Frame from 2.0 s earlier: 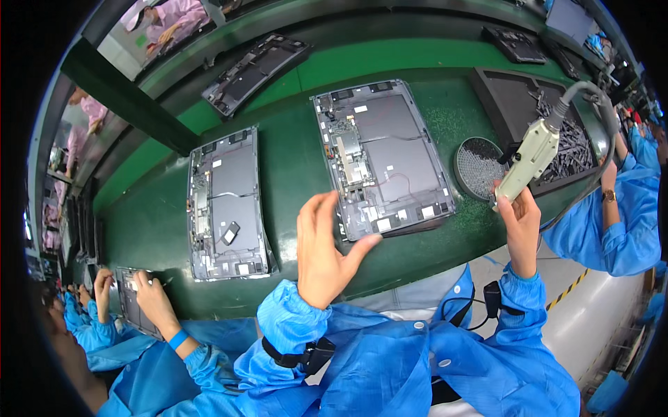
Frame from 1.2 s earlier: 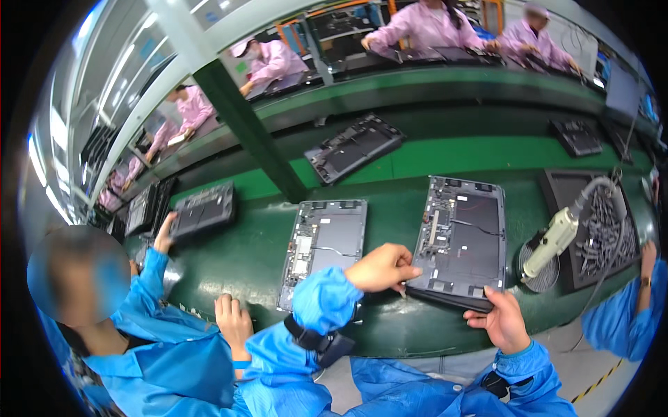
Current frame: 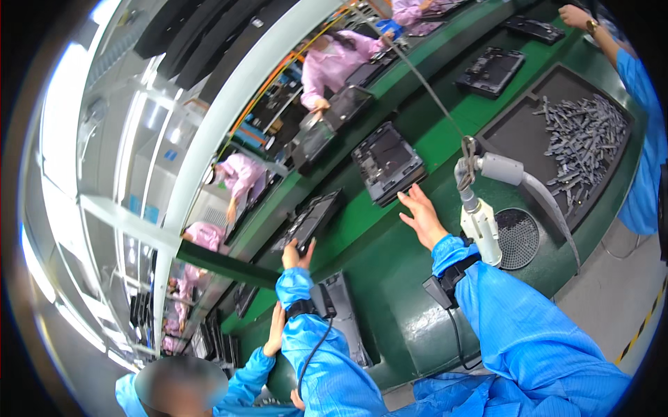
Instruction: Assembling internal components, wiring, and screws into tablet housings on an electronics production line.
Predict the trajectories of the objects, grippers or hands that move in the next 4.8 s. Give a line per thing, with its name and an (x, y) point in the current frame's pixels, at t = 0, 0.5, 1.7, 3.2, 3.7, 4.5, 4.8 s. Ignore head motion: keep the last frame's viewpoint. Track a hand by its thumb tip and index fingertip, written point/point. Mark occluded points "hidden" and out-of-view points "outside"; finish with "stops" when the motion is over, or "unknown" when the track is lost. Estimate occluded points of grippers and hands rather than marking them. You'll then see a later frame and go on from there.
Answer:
gray tablet housing with black cable: (312, 221) (367, 268) (419, 279) (426, 273) stops
cream electric screwdriver: (481, 229) (481, 229) (481, 229) (481, 229) (481, 229) (522, 200) (512, 205)
small black speaker module: hidden (365, 319) (434, 316) (424, 331) (436, 327) hidden hidden
left hand: (293, 236)/(297, 237) (373, 313)/(381, 297) (432, 340)/(405, 321) (424, 342)/(417, 316) (441, 346)/(434, 327) (434, 341)/(437, 327) (432, 340)/(433, 331)
right hand: (399, 193)/(412, 184) (384, 272)/(393, 235) (438, 308)/(434, 301) (439, 333)/(434, 322) (450, 322)/(447, 319) (496, 202)/(501, 195) (486, 211)/(493, 209)

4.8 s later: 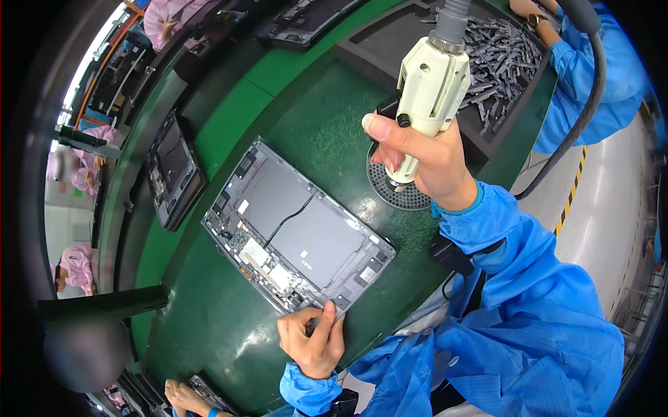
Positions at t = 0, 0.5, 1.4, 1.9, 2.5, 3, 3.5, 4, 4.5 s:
cream electric screwdriver: (426, 104) (420, 109) (313, 313) (392, 217) (423, 111) (412, 116) (301, 340) (297, 379) (385, 122)
left hand: (335, 314)/(331, 306) (342, 314)/(337, 303) (351, 306)/(337, 297) (350, 308)/(339, 298) (343, 316)/(330, 304) (342, 321)/(322, 310) (342, 319)/(318, 307) (338, 323)/(318, 308) (346, 322)/(326, 312)
right hand: (370, 123)/(379, 120) (379, 122)/(368, 112) (308, 328)/(302, 294) (340, 273)/(326, 225) (366, 138)/(376, 135) (360, 143)/(378, 137) (289, 367)/(290, 307) (300, 388)/(294, 351) (321, 125)/(346, 129)

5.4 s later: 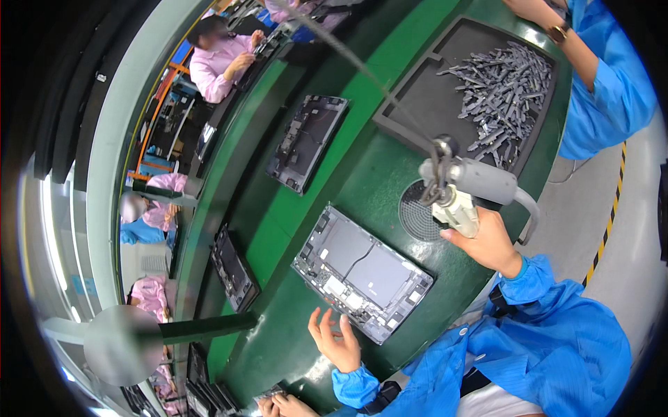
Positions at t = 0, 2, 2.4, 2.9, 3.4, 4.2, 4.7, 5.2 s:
gray tablet housing with black cable: (361, 272) (263, 221) (237, 270) stops
gray tablet housing with silver cable: (307, 143) (223, 213) (328, 264) (351, 266) (356, 261) stops
cream electric screwdriver: (455, 208) (435, 189) stops
small black speaker module: hidden hidden (336, 284) (366, 282) (371, 283) (398, 295) (380, 316) (382, 315)
left hand: (344, 318)/(331, 310) (217, 244)/(223, 240) (383, 311)/(377, 297) (373, 321)/(351, 315) (369, 322)/(345, 315) (380, 322)/(364, 316) (387, 320)/(371, 317) (394, 322)/(372, 313)
right hand: (445, 234)/(454, 215) (298, 209)/(304, 197) (357, 276)/(336, 238) (384, 281)/(368, 268) (379, 291)/(371, 283) (413, 303)/(408, 292) (387, 299)/(382, 291) (397, 307)/(393, 305)

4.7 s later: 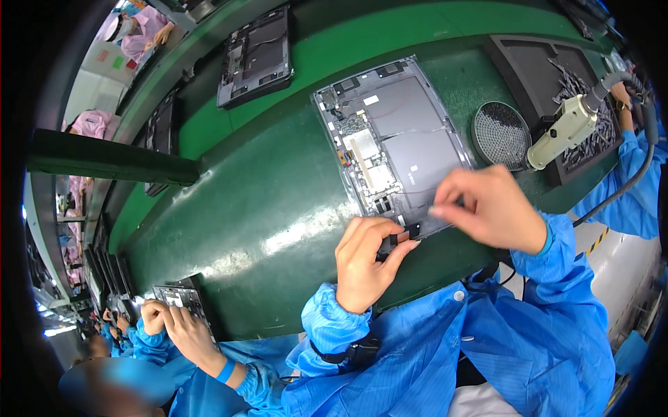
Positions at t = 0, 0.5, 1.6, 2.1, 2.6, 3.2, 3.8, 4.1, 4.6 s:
cream electric screwdriver: (563, 131) (563, 131) (558, 113) (547, 106) (579, 149) (507, 188) (500, 216) (519, 184) (547, 109)
small black speaker module: (407, 232) (409, 233) (424, 225) stops
left hand: (409, 242)/(397, 229) (410, 249)/(400, 224) (397, 248)/(407, 229) (399, 247)/(409, 230) (417, 241)/(417, 229) (415, 240)/(415, 224) (414, 237)/(413, 223) (413, 239)/(416, 222) (395, 244)/(421, 227)
right hand: (440, 213)/(444, 199) (430, 231)/(427, 225) (542, 92)/(518, 92) (535, 88)/(509, 91) (601, 139)/(547, 101) (522, 198)/(452, 165) (466, 245)/(445, 205) (507, 196)/(459, 169) (539, 91)/(509, 85)

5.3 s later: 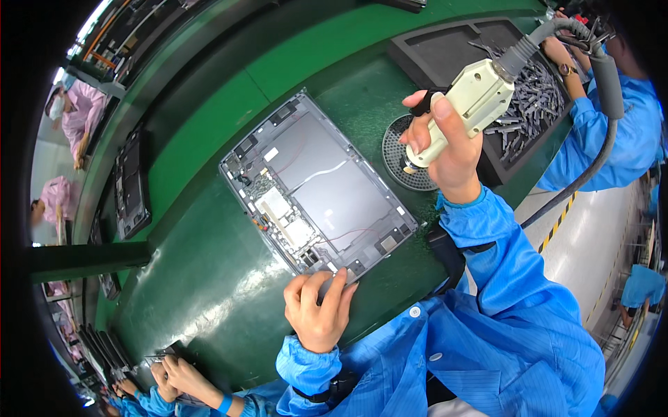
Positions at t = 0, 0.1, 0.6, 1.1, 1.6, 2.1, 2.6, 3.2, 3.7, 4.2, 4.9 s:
gray tablet housing with silver cable: (317, 191) (317, 191) (317, 191) (317, 191) (317, 191) (317, 191) (316, 190) (315, 188) (300, 192) (171, 99) (171, 99)
cream electric screwdriver: (462, 112) (460, 111) (474, 115) (268, 331) (247, 356) (461, 288) (477, 156) (492, 138) stops
left hand: (346, 288)/(343, 272) (342, 290)/(337, 275) (342, 288)/(325, 273) (344, 285)/(330, 267) (341, 285)/(329, 267) (345, 281)/(326, 268) (341, 263)/(271, 240) (324, 264)/(273, 239) (301, 271)/(261, 242) (254, 296)/(233, 280) (289, 87)/(273, 84)
right hand: (440, 95)/(413, 99) (442, 93)/(412, 97) (480, 90)/(435, 86) (364, 294)/(315, 243) (336, 341)/(317, 277) (436, 186)/(412, 160) (446, 182)/(451, 156) (405, 233)/(401, 203) (396, 208)/(392, 189) (232, 90)/(248, 83) (283, 192)/(284, 192)

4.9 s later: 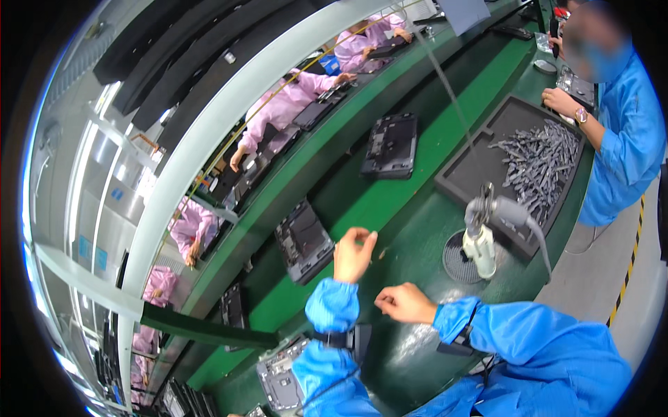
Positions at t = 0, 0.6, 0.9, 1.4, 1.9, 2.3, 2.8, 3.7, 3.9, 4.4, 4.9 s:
gray tablet housing with silver cable: (390, 146) (383, 154) (365, 166) (379, 281) (408, 307) stops
cream electric screwdriver: (480, 250) (480, 250) (480, 250) (480, 250) (480, 250) (480, 250) (480, 250) (480, 250) (480, 250) (480, 250) (480, 232)
small black speaker module: hidden hidden hidden (380, 284) (426, 315) (425, 355) (429, 354) (426, 349) (429, 354) (435, 354) (434, 348)
left hand: (372, 235)/(361, 233) (371, 180)/(363, 185) (347, 185)/(345, 190) (387, 323)/(383, 319) (422, 359)/(410, 371) (431, 358)/(422, 352) (409, 365)/(408, 354) (424, 359)/(416, 350) (412, 362)/(407, 356) (432, 365)/(425, 354) (427, 363)/(425, 351)
right hand: (378, 301)/(379, 302) (376, 308)/(377, 302) (375, 297)/(376, 295) (408, 296)/(408, 294) (435, 315)/(429, 305) (433, 352)/(432, 346) (438, 349)/(439, 341) (431, 346)/(426, 340) (438, 347)/(435, 343) (441, 348)/(438, 346) (461, 245)/(459, 214)

